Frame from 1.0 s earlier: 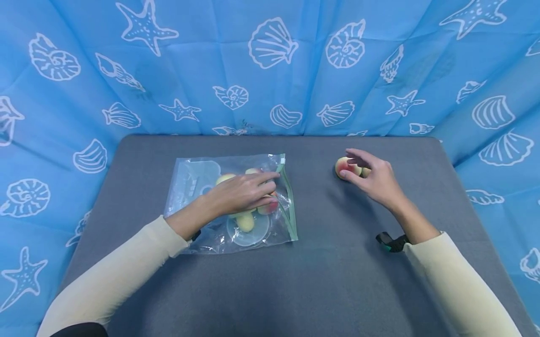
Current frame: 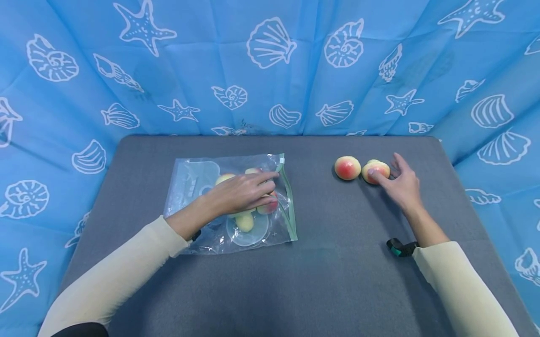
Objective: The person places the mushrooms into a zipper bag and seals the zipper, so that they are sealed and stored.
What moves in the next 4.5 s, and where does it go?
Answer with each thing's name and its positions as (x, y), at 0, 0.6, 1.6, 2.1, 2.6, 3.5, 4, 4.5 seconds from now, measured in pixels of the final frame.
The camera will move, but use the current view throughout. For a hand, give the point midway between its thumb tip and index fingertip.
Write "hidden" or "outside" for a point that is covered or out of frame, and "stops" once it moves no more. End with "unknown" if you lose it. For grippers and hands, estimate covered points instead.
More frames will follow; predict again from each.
yellow and red mushroom: (375, 171) (375, 172) (382, 169) (380, 158) (353, 163) (303, 187) (292, 191) (288, 191)
right hand: (390, 160) (385, 166) (391, 165) (387, 156) (359, 163) (310, 189) (299, 193) (295, 193)

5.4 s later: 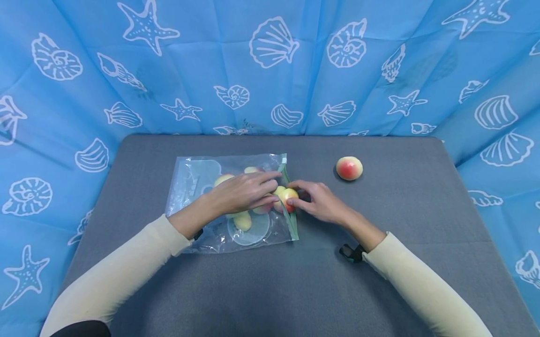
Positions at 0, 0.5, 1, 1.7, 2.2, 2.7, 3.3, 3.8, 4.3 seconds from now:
yellow and red mushroom: (286, 198) (283, 198) (279, 197) (278, 191) stops
right hand: (292, 195) (287, 194) (287, 194) (288, 191) (287, 188) (292, 188) (327, 167) (353, 160) (354, 163)

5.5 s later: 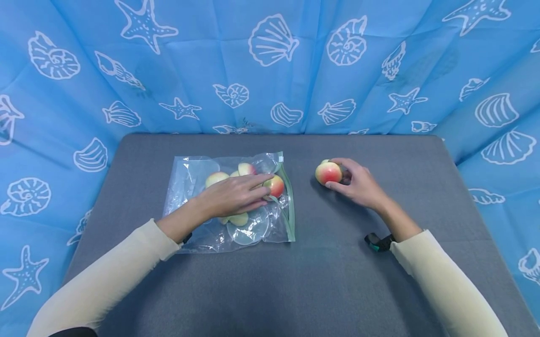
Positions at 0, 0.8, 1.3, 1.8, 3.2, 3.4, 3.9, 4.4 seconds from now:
yellow and red mushroom: (328, 173) (302, 193) (296, 201) (293, 205) (279, 209) (276, 209) (274, 208) (271, 208)
right hand: (334, 174) (308, 196) (301, 202) (298, 206) (293, 207) (290, 206) (287, 200) (285, 199)

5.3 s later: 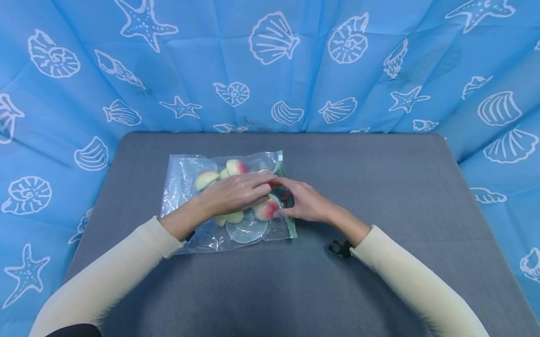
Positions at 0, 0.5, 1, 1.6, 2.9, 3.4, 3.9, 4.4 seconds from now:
left hand: (272, 195) (270, 195) (271, 195) (276, 193) (285, 196) (283, 187) (276, 144) (274, 145)
right hand: (276, 196) (273, 196) (275, 195) (296, 170) (292, 153) stops

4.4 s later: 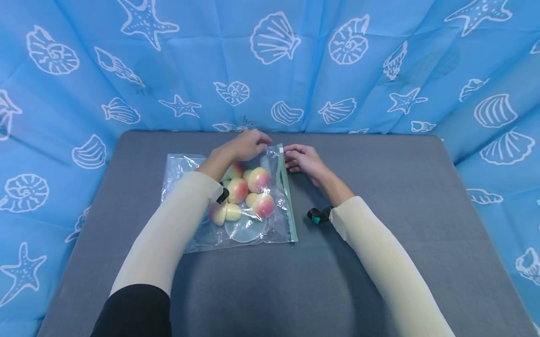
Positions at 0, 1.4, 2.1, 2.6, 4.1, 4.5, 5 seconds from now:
right hand: (289, 151) (283, 153) (283, 154) (282, 154) (286, 177) (288, 185) (289, 193)

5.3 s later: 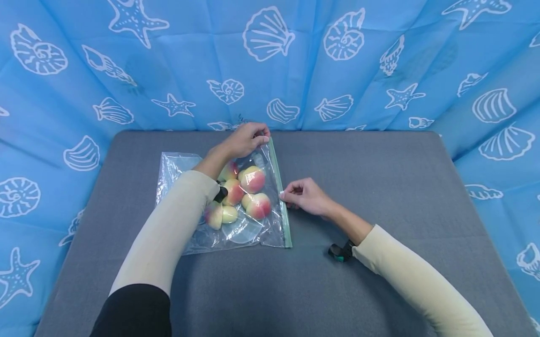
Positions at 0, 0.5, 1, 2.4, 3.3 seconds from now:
right hand: (287, 199) (289, 207) (291, 213) (297, 244) (299, 240)

